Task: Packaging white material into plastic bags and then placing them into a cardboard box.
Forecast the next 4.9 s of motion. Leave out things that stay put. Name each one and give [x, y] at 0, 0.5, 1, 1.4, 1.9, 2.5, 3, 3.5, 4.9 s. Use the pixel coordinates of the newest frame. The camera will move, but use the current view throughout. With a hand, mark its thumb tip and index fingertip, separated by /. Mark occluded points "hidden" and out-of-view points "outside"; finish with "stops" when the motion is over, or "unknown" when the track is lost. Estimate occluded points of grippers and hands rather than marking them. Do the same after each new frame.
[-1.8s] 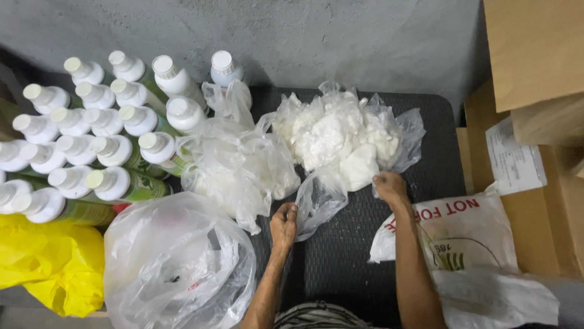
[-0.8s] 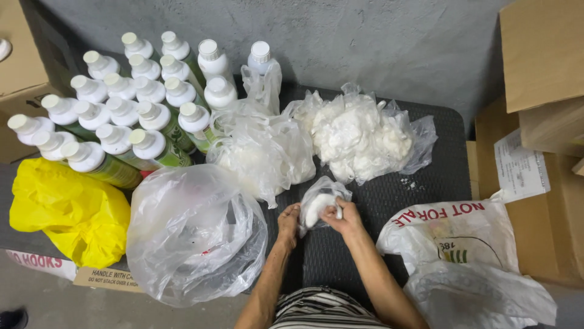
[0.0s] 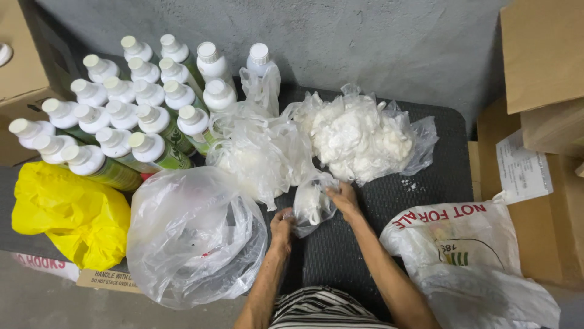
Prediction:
white woven sack printed NOT FOR SALE: [465, 260] [465, 260] [465, 260] [465, 260] [465, 260] [465, 260] [465, 260] [477, 268] [453, 243]
small clear plastic bag: [314, 201] [325, 190] [321, 212] [311, 193] [274, 138] [297, 157] hidden hidden hidden
left hand: [295, 217]/[291, 207] [288, 181]/[294, 178] [308, 199]/[309, 190] [304, 196]/[296, 178] [282, 156]/[255, 135] [293, 171]/[277, 152] [360, 207]/[355, 182] [410, 269]/[402, 226] [452, 298]/[459, 278]
right hand: [326, 189]/[329, 183] [360, 172]/[355, 171] [329, 219]/[326, 204] [316, 174]/[314, 171] [276, 146]/[278, 132] [367, 197]/[367, 185] [483, 273]/[495, 265] [531, 324]/outside [465, 276]/[511, 277]

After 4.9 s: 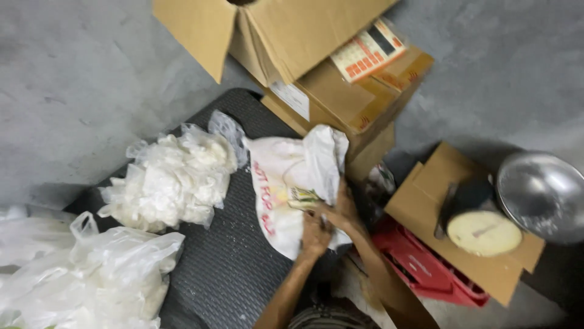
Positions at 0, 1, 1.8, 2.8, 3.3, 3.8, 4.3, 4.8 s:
open cardboard box printed HANDLE WITH CARE: [274, 32] outside [280, 14] [229, 227] [236, 276] [242, 288] [237, 285] [218, 274]
white woven sack printed NOT FOR SALE: [297, 190] [319, 194] [321, 193] [352, 206] [352, 206] [352, 206] [349, 209] [337, 150]
left hand: [331, 223]/[322, 206] [233, 19]/[201, 15] [233, 98]/[235, 97] outside outside outside outside outside
right hand: [319, 204]/[338, 175] [338, 181]/[343, 149] [328, 166]/[339, 132] [314, 238]/[303, 228] [324, 253]/[312, 241] [377, 223]/[393, 207] [355, 213]/[365, 192] [353, 154]/[370, 127]

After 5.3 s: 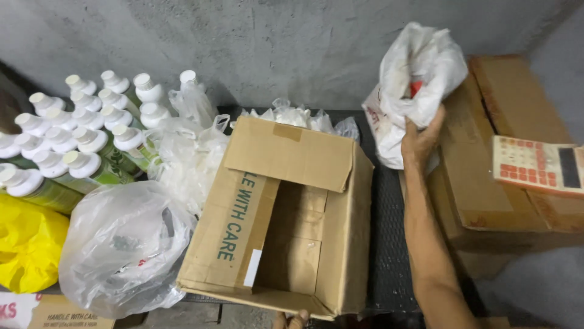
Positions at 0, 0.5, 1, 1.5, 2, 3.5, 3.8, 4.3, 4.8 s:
open cardboard box printed HANDLE WITH CARE: [281, 218] [291, 207] [294, 192] [335, 208] [375, 211] [386, 228] [373, 232] [389, 233] [394, 250]
white woven sack printed NOT FOR SALE: [412, 91] [357, 92] stops
left hand: [298, 309]/[285, 288] [301, 321]/[295, 320] [281, 315]/[271, 319] [250, 310]/[246, 293] [299, 313]/[284, 284] [262, 229]/[281, 211] [270, 235]/[244, 197] [318, 247]/[299, 207] [314, 249]/[300, 204]
right hand: [407, 118]/[441, 103] [337, 208]/[359, 180] [323, 275]/[337, 246] [374, 314]/[390, 288] [433, 301]/[445, 279] [256, 267]/[262, 236] [266, 277]/[273, 241] [315, 271]/[312, 268] [344, 207]/[365, 171]

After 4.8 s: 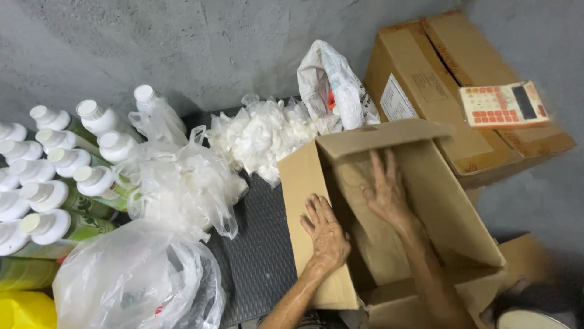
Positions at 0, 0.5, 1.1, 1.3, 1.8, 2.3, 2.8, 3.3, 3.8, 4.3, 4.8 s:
open cardboard box printed HANDLE WITH CARE: [394, 215] [396, 193] [392, 202] [389, 200] [387, 201] [391, 196] [380, 189] stops
small clear plastic bag: hidden hidden hidden hidden hidden hidden hidden hidden hidden [191, 177] [238, 235]
left hand: [344, 237]/[318, 200] [336, 242]/[319, 198] [341, 236]/[324, 194] [342, 233]/[322, 191] [348, 234]/[320, 203] [350, 236]/[329, 210] [270, 229]/[287, 212] [255, 225]/[248, 204] [177, 203]/[168, 184] [188, 171]/[189, 164] [238, 203]/[245, 188]
right hand: [361, 190]/[373, 152] [342, 142]/[343, 113] [346, 141]/[351, 115] [382, 165]/[396, 142] [441, 278]/[476, 280] [444, 258]/[469, 247] [309, 246]/[310, 218] [257, 201]/[246, 200] [221, 227]/[233, 199] [201, 219]/[220, 175] [245, 213]/[247, 206]

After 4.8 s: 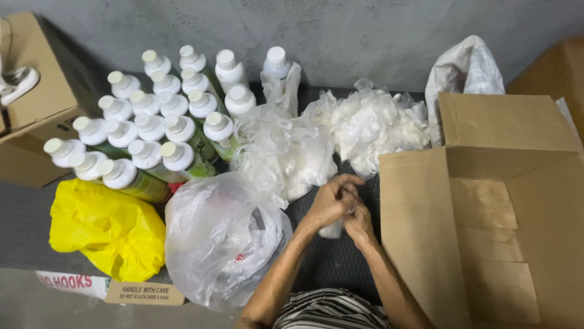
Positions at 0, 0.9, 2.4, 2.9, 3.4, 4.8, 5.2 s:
small clear plastic bag: [332, 225] [354, 219] [350, 226] [349, 225] [355, 225] [501, 192] [509, 180]
small clear plastic bag of white material: hidden [326, 169] [312, 213] [329, 209] [319, 220] [468, 180] [468, 175]
left hand: [350, 197]/[360, 184] [321, 157]/[327, 158] [349, 228]/[353, 207] [340, 208]/[339, 200] [377, 239]/[378, 232] [474, 195]/[482, 179] [360, 190]/[359, 177]
right hand: [339, 204]/[341, 197] [372, 216]/[369, 210] [357, 222]/[362, 218] [347, 249]/[374, 211] [337, 222]/[345, 221] [537, 157]/[546, 145] [412, 165]/[408, 156]

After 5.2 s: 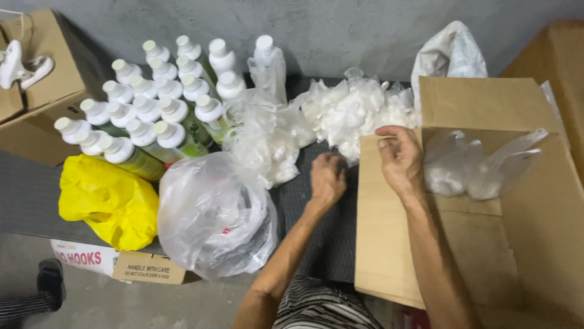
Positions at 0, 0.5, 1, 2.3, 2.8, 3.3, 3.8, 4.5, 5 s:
small clear plastic bag of white material: hidden [276, 158] [289, 147] [318, 183] [331, 192] [337, 194] stops
small clear plastic bag of white material: hidden hidden hidden [261, 154] [269, 156] [283, 168] [294, 176] [293, 181] [296, 184]
left hand: [342, 171]/[341, 158] [247, 163]/[240, 158] [288, 139]/[287, 133] [309, 173]/[306, 150] [278, 163]/[272, 158] [322, 192]/[327, 180] [289, 158]/[293, 159] [302, 170]/[303, 166] [295, 213]/[286, 168]
right hand: [384, 142]/[381, 133] [316, 182]/[313, 174] [294, 177]/[315, 143] [328, 182]/[329, 180] [337, 176]/[337, 179] [328, 196]/[331, 189] [340, 190]/[347, 183] [333, 198]/[344, 183] [318, 197]/[346, 176]

